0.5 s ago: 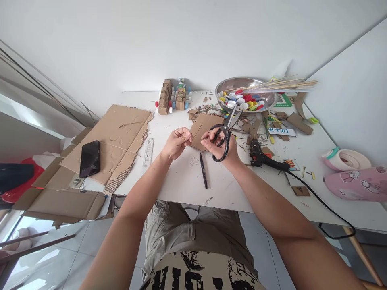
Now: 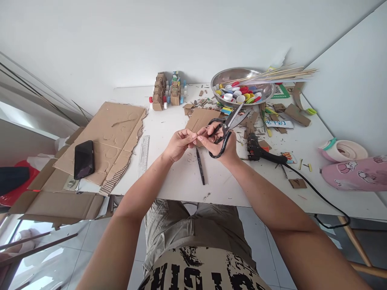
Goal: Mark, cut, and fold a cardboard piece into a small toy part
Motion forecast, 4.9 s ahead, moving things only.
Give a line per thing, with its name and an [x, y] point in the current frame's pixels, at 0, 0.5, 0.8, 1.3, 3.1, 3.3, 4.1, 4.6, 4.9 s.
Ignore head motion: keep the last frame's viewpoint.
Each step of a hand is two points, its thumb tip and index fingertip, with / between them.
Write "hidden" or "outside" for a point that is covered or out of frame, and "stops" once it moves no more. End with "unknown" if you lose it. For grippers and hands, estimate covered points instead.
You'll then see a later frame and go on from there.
black-handled scissors: [225, 130] [217, 133] [217, 130] [221, 125] hidden [201, 140] stops
notched cardboard sheet: [202, 122] [202, 122] [202, 122] [202, 122] [170, 91] [180, 94] [181, 94] [179, 91] [179, 90]
left hand: [200, 133]/[188, 141] [201, 139]/[194, 144] [200, 143]/[194, 147] [197, 138]/[191, 144] [178, 116]/[164, 119] [185, 120]/[171, 120] stops
right hand: [189, 136]/[209, 135] [191, 141]/[206, 138] [188, 145]/[205, 139] [194, 140]/[209, 136] unknown

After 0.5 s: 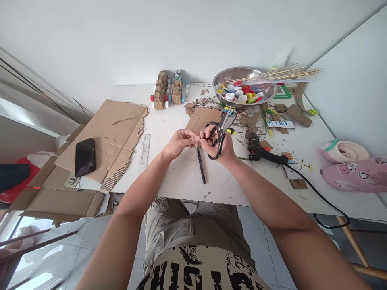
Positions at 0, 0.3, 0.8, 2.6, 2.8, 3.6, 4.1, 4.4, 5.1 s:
black-handled scissors: [218, 132] [219, 129] [223, 124] hidden [202, 139] stops
notched cardboard sheet: [202, 122] [202, 122] [202, 122] [173, 89] [183, 92] [184, 93] [182, 89] stops
left hand: [203, 137]/[195, 143] [202, 141]/[195, 146] [198, 137]/[192, 143] [179, 115]/[166, 117] [186, 119]/[172, 119] [189, 119]/[174, 120] [188, 120]/[174, 119] [187, 119]/[173, 119] [181, 116]/[174, 124]

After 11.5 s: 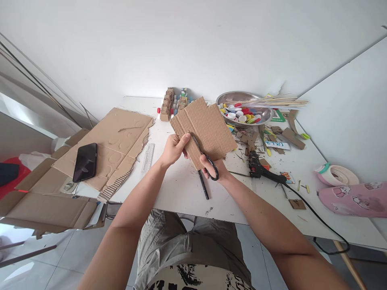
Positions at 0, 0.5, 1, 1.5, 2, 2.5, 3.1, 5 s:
black-handled scissors: [203, 155] [203, 154] [211, 152] [207, 149] [207, 153] [206, 154] [206, 155] hidden
notched cardboard sheet: [203, 130] [203, 130] [204, 131] [171, 104] [194, 111] [199, 113] [199, 111] [204, 138]
left hand: [195, 131]/[186, 149] [192, 133]/[186, 148] [187, 125]/[180, 138] [173, 121]/[165, 128] [195, 137]/[186, 138] [201, 140]/[189, 143] [201, 139]/[185, 144] [194, 140]/[188, 129]
right hand: [197, 154]/[196, 163] [196, 155]/[198, 163] [208, 152]/[210, 164] [210, 149]/[203, 163] [198, 152]/[204, 161] [195, 153]/[204, 162] [188, 154]/[210, 160] unknown

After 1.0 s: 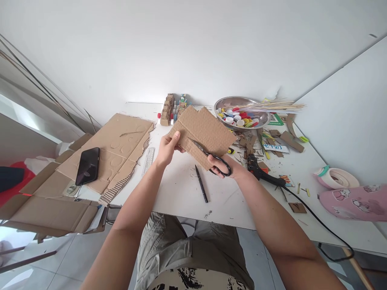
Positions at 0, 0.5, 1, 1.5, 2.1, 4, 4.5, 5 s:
black-handled scissors: [209, 155] [206, 153] [206, 156] [205, 157] [205, 158] hidden [239, 138] [235, 138]
notched cardboard sheet: [202, 135] [170, 109] [195, 116] [199, 119] [199, 117] [203, 143] stops
left hand: [186, 129]/[179, 142] [172, 126]/[165, 132] [194, 141]/[185, 142] [199, 144]/[188, 147] [199, 143]/[184, 147] [193, 144]/[187, 133] [193, 139]/[186, 138] unknown
right hand: [206, 156]/[209, 167] [207, 153]/[202, 166] [197, 155]/[203, 165] [194, 157]/[203, 166] [187, 157]/[209, 163] unknown

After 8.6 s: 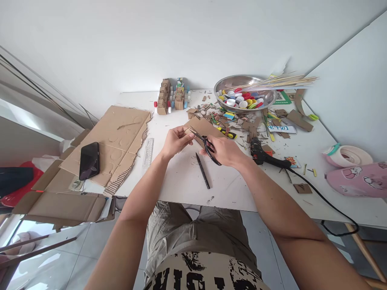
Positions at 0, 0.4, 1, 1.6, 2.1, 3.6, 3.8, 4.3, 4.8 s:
small cardboard strip: [195, 137] [193, 137] [187, 134] [187, 140] [189, 136] [189, 125] [190, 126] [189, 136] [188, 133]
left hand: [203, 134]/[189, 137] [200, 134]/[190, 138] [198, 134]/[190, 139] [194, 128]/[189, 135] [188, 123]/[181, 125] [188, 125]/[195, 122] [189, 124]/[195, 123] [197, 129]/[190, 136] [197, 131]/[193, 136]
right hand: [195, 149]/[204, 150] [193, 150]/[203, 150] [191, 147]/[203, 150] [193, 140]/[203, 149] [186, 148]/[198, 149] [192, 142]/[201, 150] [187, 143]/[202, 150] [195, 145]/[206, 146] [197, 144]/[205, 144]

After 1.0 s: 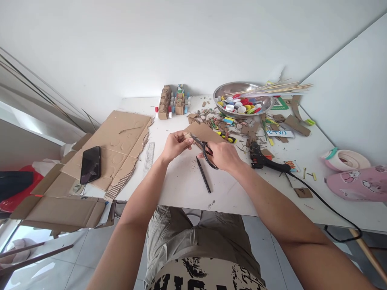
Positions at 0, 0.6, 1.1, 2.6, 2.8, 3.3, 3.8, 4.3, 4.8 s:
black-handled scissors: [203, 148] [207, 143] [204, 144] [203, 145] [202, 146] [205, 144] [206, 143] [207, 142] [211, 141]
small cardboard strip: [188, 138] [187, 144] [190, 140] [189, 129] [191, 130] [189, 140] [189, 137] [189, 136] [189, 141]
left hand: [198, 138]/[190, 143] [194, 133]/[190, 139] [188, 127]/[181, 130] [188, 129]/[195, 127] [190, 128]/[196, 128] [197, 133]/[191, 140] [198, 135]/[193, 140] [197, 135]/[192, 140] [190, 128]/[190, 133]
right hand: [191, 151]/[203, 154] [193, 144]/[203, 153] [187, 152]/[198, 153] [192, 146]/[201, 154] [188, 147]/[203, 153] [195, 149]/[206, 150] [198, 148]/[206, 148] [196, 144]/[208, 148] [209, 146]/[210, 140]

